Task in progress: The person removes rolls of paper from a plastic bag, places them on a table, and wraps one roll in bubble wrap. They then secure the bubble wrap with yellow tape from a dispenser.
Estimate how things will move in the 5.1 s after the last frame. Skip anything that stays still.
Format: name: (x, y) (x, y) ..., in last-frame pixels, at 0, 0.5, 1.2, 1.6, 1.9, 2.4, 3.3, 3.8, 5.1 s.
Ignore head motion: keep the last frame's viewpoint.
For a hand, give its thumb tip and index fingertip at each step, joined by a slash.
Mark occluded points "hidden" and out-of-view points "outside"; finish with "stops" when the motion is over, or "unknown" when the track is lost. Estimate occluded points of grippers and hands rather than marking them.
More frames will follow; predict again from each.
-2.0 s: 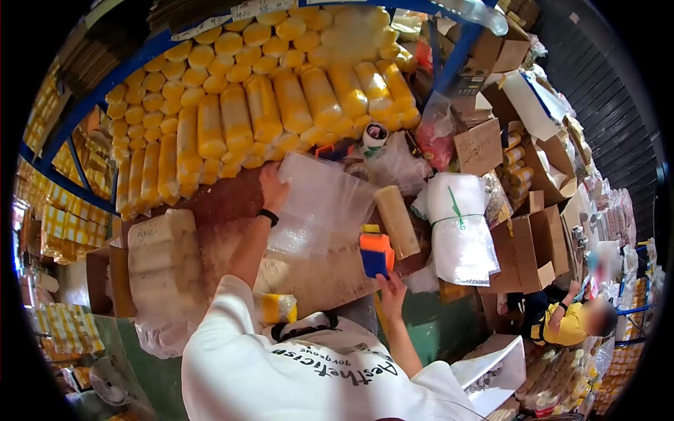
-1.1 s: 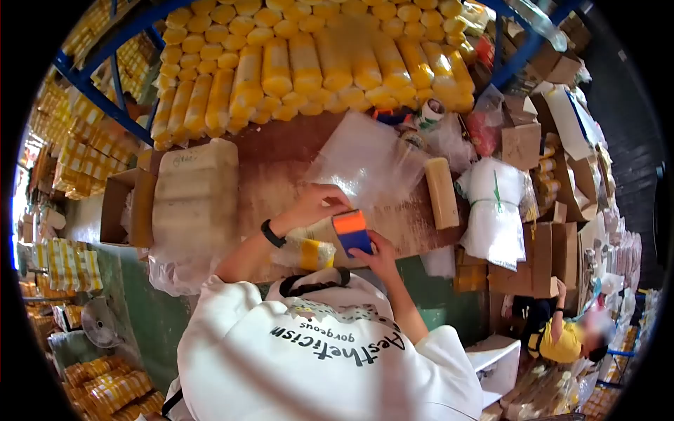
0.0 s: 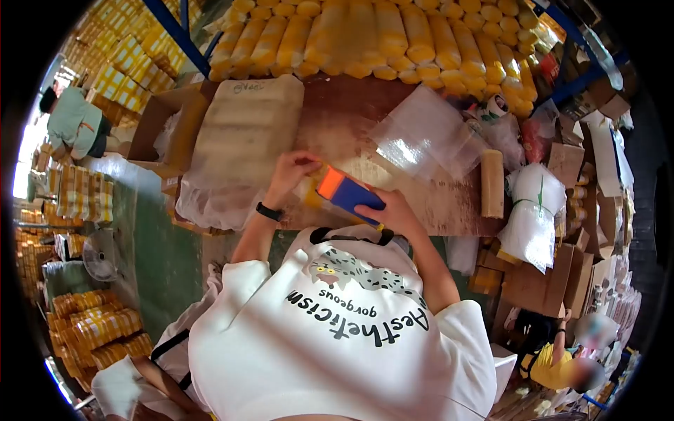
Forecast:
blue and orange tape dispenser: (349, 194) (364, 210) (349, 210) (390, 209) (420, 229) (367, 225) (392, 209) (389, 204) (467, 217)
bubble-wrapped paper roll with yellow tape: (329, 203) (329, 203) (329, 203) (329, 203) (346, 204) (368, 187) (368, 187) (368, 187) (362, 197)
left hand: (315, 163)/(316, 159) (294, 171)/(295, 170) (289, 170)/(288, 169) (313, 174)/(313, 172) (349, 193)/(348, 191) (302, 187)/(303, 185) (365, 154)/(366, 148) (397, 182)/(414, 174) (380, 216)/(405, 185)
right hand: (359, 210)/(363, 188) (370, 216)/(377, 215) (353, 215)/(365, 216) (397, 214)/(405, 217) (427, 234)/(433, 234) (377, 234)/(384, 221) (400, 228)/(405, 221) (390, 210)/(399, 184) (491, 214)/(495, 211)

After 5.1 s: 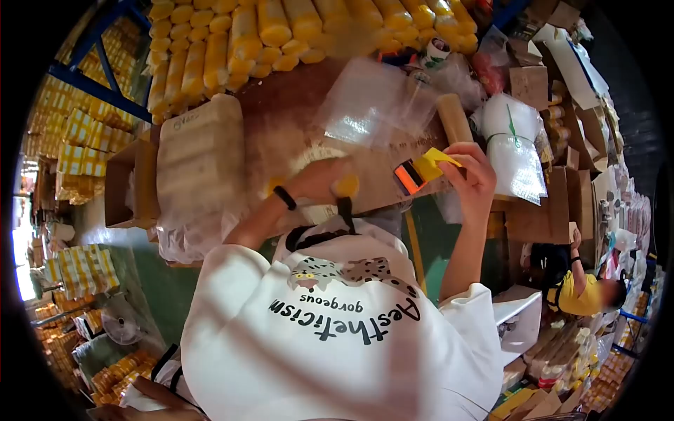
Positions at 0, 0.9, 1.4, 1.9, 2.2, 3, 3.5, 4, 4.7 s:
blue and orange tape dispenser: (414, 175) (360, 193) (344, 213) (345, 199) (344, 200) (343, 198) (348, 196) (349, 209) (342, 200)
bubble-wrapped paper roll with yellow tape: (314, 187) (331, 155) (331, 151) (331, 152) (326, 154) (326, 155) (325, 151) (325, 151) (330, 155)
left hand: (338, 199)/(353, 161) (337, 158)/(326, 122) (334, 151)/(327, 125) (327, 163)/(333, 142) (330, 166)/(330, 144) (330, 159)/(320, 151) (325, 139)/(317, 136) (314, 129)/(308, 132) (308, 135)/(316, 131)
right hand: (441, 164)/(445, 158) (374, 188)/(376, 180) (352, 195)/(354, 188) (344, 160)/(347, 156) (340, 154)/(345, 151) (339, 140)/(343, 121) (361, 209)/(363, 196) (362, 224)/(365, 219) (351, 213)/(355, 209)

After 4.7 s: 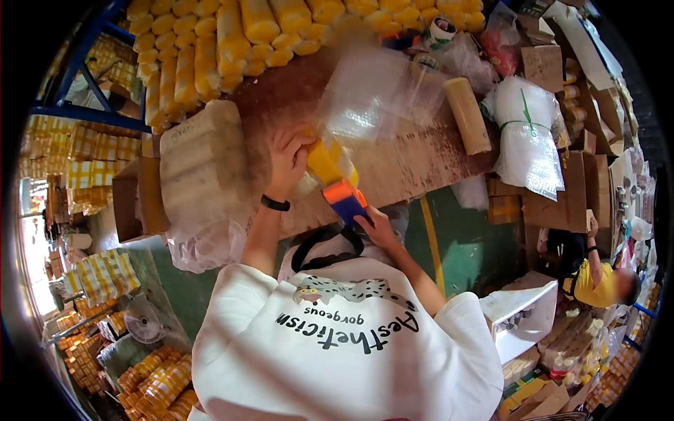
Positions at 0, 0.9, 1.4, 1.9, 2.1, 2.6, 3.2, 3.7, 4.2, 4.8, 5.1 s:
blue and orange tape dispenser: (347, 203) (330, 151) (332, 147) (351, 181) (360, 196) (370, 214) (363, 206) (374, 203) (381, 180) (311, 153) (290, 124)
bubble-wrapped paper roll with yellow tape: (329, 160) (314, 135) (321, 136) (322, 137) (324, 139) (325, 141) (320, 134) (323, 138) (339, 153) (295, 155) (293, 152)
left hand: (302, 143)/(310, 138) (310, 103)/(303, 96) (311, 101)/(302, 101) (310, 99)/(302, 98) (311, 100)/(302, 98) (312, 100)/(304, 99) (332, 167)/(351, 159) (336, 173)/(367, 162) (333, 178)/(337, 129) (301, 162)/(275, 121) (296, 147)/(271, 117)
right hand: (356, 217)/(361, 211) (339, 157)/(350, 167) (338, 149)/(347, 161) (360, 189)/(368, 198) (367, 202)/(372, 208) (375, 224)/(382, 229) (370, 215)/(377, 221) (383, 215)/(385, 217) (397, 189)/(399, 197) (323, 139)/(327, 149) (287, 91)/(292, 101)

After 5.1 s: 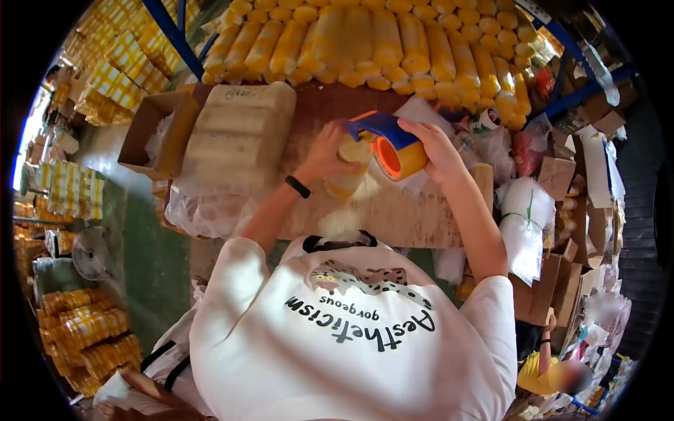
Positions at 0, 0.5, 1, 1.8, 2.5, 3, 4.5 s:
blue and orange tape dispenser: (388, 144) (383, 141) (382, 173) (372, 215) (346, 172) (354, 195) (360, 247)
bubble-wrapped paper roll with yellow tape: (349, 166) (346, 167) (346, 170) (350, 165) (337, 142) (335, 152) (336, 159)
left hand: (359, 164)/(351, 127) (355, 145)/(348, 128) (354, 164)/(349, 143) (344, 175)/(347, 139) (347, 132)/(340, 102) (347, 129)/(339, 119) (354, 156)/(352, 146)
right hand: (403, 120)/(395, 128) (398, 119)/(389, 125) (402, 170)/(395, 171) (385, 223)/(381, 230) (354, 184)/(351, 193) (361, 196)/(357, 210) (366, 252)/(366, 261)

